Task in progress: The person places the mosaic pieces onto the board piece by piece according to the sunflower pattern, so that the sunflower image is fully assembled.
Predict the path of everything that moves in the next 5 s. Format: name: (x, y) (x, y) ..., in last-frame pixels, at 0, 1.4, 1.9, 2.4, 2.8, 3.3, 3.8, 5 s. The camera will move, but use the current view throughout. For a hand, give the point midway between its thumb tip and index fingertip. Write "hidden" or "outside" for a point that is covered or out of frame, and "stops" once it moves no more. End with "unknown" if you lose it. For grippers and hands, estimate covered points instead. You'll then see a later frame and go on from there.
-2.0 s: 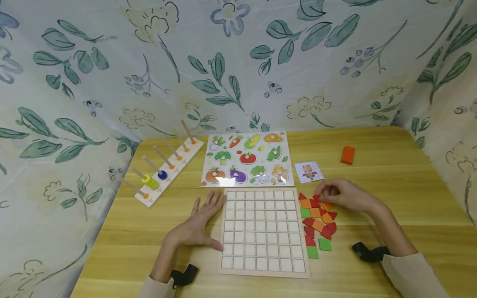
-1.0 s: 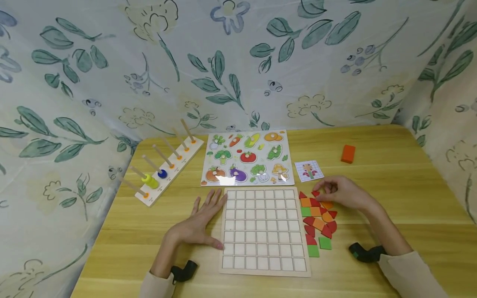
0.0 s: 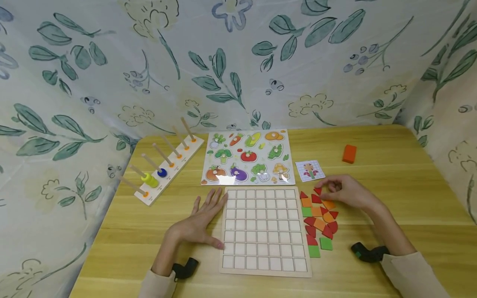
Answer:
red triangle mosaic piece: (318, 190) (273, 202) stops
right hand: (322, 193) (276, 205) (274, 204) (272, 204) (272, 204) (272, 203) (276, 202) (332, 198)

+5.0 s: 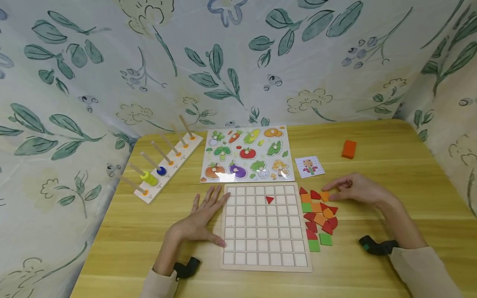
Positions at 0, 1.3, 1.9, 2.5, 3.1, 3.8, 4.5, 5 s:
orange square mosaic piece: (326, 195) (274, 197) (262, 200) stops
right hand: (331, 194) (281, 198) (266, 201) (265, 201) (265, 202) (311, 190) (306, 188) (313, 191)

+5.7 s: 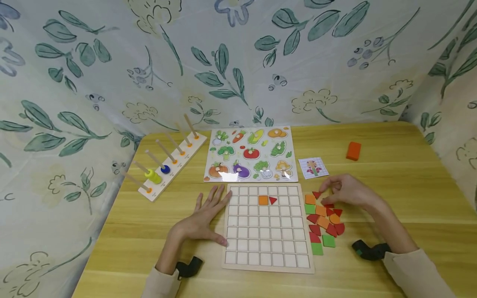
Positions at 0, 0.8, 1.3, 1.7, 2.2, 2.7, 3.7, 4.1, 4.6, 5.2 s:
red triangle mosaic piece: (317, 195) (316, 195) (317, 193) (317, 193) (318, 194) (313, 190) (254, 200) stops
right hand: (324, 196) (320, 195) (320, 193) (321, 194) (322, 194) (316, 191) (257, 201) (256, 199) (257, 200) (261, 196)

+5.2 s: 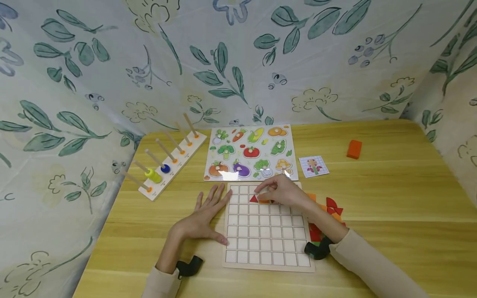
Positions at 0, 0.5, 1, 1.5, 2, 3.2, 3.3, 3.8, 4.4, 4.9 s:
orange square mosaic piece: (312, 197) (312, 197) (311, 198) (311, 196) (312, 193) (293, 198) (286, 202) (276, 208) stops
right hand: (261, 196) (305, 189) (317, 198) (316, 196) (317, 194) (298, 200) (292, 203) (281, 210) stops

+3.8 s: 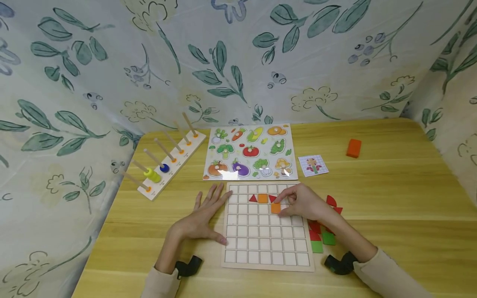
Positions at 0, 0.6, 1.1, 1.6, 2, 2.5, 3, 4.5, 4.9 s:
orange round mosaic piece: (335, 217) (335, 217) (335, 217) (335, 217) (335, 217) (333, 216) (330, 206) (300, 199) (268, 209)
right hand: (280, 210) (279, 209) (278, 210) (291, 201) (324, 196) (337, 215) (336, 206) (303, 202) (271, 212)

